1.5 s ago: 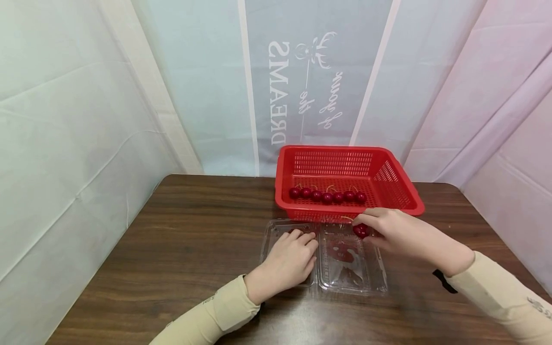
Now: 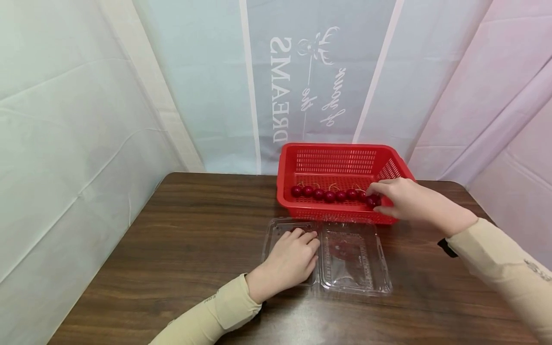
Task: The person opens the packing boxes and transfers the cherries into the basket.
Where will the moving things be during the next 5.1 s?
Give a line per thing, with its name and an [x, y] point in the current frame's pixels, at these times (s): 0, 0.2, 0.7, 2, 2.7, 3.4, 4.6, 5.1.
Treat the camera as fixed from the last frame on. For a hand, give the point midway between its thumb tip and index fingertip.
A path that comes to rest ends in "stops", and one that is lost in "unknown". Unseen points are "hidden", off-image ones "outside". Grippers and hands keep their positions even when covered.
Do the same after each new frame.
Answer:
dark red cherry: [373, 200] [375, 198] [376, 194] [371, 185] [371, 182] [368, 181] [373, 188] [373, 191]
right hand: [380, 205] [380, 202] [381, 197] [376, 190] [376, 185] [374, 182] [380, 188] [380, 191]

